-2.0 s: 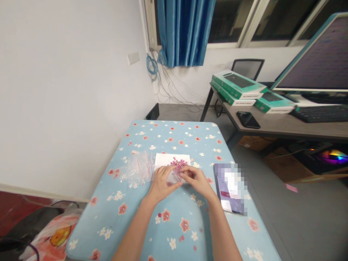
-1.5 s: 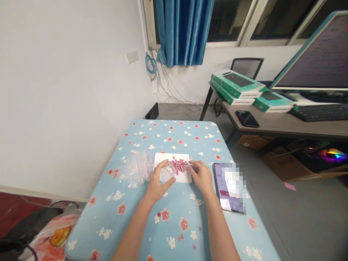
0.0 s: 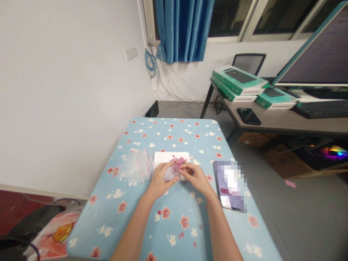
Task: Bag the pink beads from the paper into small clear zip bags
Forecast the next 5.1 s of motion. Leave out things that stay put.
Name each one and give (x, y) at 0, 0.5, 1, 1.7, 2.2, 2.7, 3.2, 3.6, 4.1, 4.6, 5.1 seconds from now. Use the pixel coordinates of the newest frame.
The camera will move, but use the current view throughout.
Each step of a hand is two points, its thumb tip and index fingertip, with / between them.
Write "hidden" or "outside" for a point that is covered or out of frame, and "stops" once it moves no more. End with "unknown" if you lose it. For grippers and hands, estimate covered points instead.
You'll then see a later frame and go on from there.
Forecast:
right hand: (180, 170)/(178, 170) (180, 170)/(177, 168) (180, 174)/(181, 174) (179, 173)/(177, 173) (178, 173)/(176, 172) (189, 168)/(188, 167) (188, 168)/(187, 168) (188, 168)/(187, 168) (183, 169)/(182, 171) (185, 166)/(183, 164) (187, 164)/(183, 162)

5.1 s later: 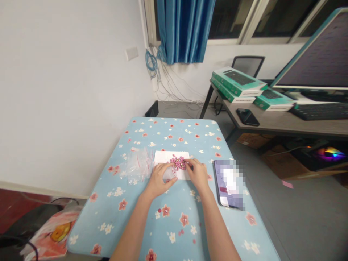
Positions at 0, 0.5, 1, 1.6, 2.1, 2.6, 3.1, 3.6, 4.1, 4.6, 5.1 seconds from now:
left hand: (175, 178)/(175, 165) (175, 178)/(175, 166) (175, 178)/(175, 166) (175, 177)/(174, 164) (172, 172)/(170, 160) (167, 161)/(178, 162) (167, 161)/(172, 161) (170, 164)/(170, 167) stops
right hand: (187, 163)/(183, 161) (185, 163)/(183, 163) (183, 163)/(183, 164) (181, 165)/(180, 164) (182, 164)/(181, 163) (180, 165)/(180, 163) (179, 167)/(180, 171) (182, 166)/(184, 171) (182, 166)/(184, 171) (182, 166)/(185, 171) (180, 167)/(182, 171)

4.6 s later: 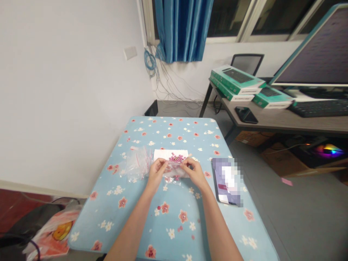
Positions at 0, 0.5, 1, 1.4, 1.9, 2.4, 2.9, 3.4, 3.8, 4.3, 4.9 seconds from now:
small clear zip bag: (173, 173) (173, 173) (173, 175) (172, 179) (172, 180) (172, 179) (174, 170) (175, 141) stops
left hand: (169, 162)/(167, 164) (169, 163)/(167, 165) (171, 164)/(169, 165) (172, 166)/(171, 167) (174, 168)/(173, 169) (174, 168)/(173, 169) (171, 165)/(171, 163) (166, 161)/(165, 158) (169, 163)/(169, 160) (174, 167)/(174, 164) (173, 169)/(174, 166)
right hand: (181, 164)/(183, 169) (179, 165)/(180, 168) (178, 166)/(180, 170) (177, 167)/(179, 172) (176, 168)/(177, 172) (178, 168)/(179, 173) (180, 166)/(180, 169) (180, 138)/(181, 141) (176, 135)/(178, 138) (187, 147)/(186, 145) (187, 160)/(184, 153)

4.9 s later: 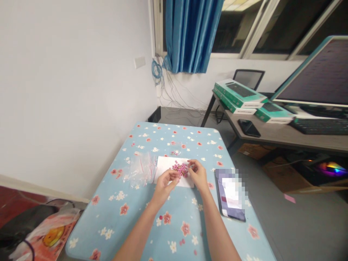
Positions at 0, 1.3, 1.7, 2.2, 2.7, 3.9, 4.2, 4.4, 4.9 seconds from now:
small clear zip bag: hidden (146, 167) (169, 176) (172, 181) (174, 183) stops
left hand: (178, 178)/(178, 175) (152, 173)/(149, 154) (174, 183)/(174, 169) (181, 192)/(176, 173) (183, 194)/(178, 175) (182, 192)/(177, 173) stops
right hand: (190, 169)/(187, 162) (191, 167)/(189, 165) (189, 167)/(188, 166) (190, 166)/(189, 165) (179, 179)/(178, 178) (188, 176)/(187, 175) (187, 177)/(187, 176) (187, 177)/(187, 177) (185, 177)/(184, 178)

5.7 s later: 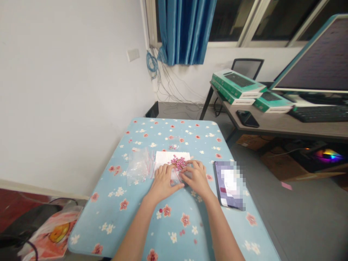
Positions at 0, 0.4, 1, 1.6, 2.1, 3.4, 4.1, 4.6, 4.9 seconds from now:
right hand: (182, 174)/(181, 174) (180, 173)/(179, 173) (185, 170)/(184, 169) (184, 171)/(184, 170) (180, 174)/(179, 173) (187, 168)/(187, 167) (183, 170)/(183, 169) (179, 175)/(177, 174) (178, 176)/(177, 174)

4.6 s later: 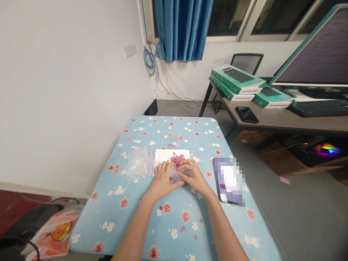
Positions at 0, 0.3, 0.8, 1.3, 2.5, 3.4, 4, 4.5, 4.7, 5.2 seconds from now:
right hand: (179, 172)/(177, 171) (178, 173)/(176, 172) (180, 171)/(177, 168) (187, 164)/(187, 161) (184, 165)/(184, 164) (181, 169)/(178, 166) (184, 166)/(180, 162) (184, 166)/(180, 163) (184, 166)/(182, 164) (185, 166)/(185, 165)

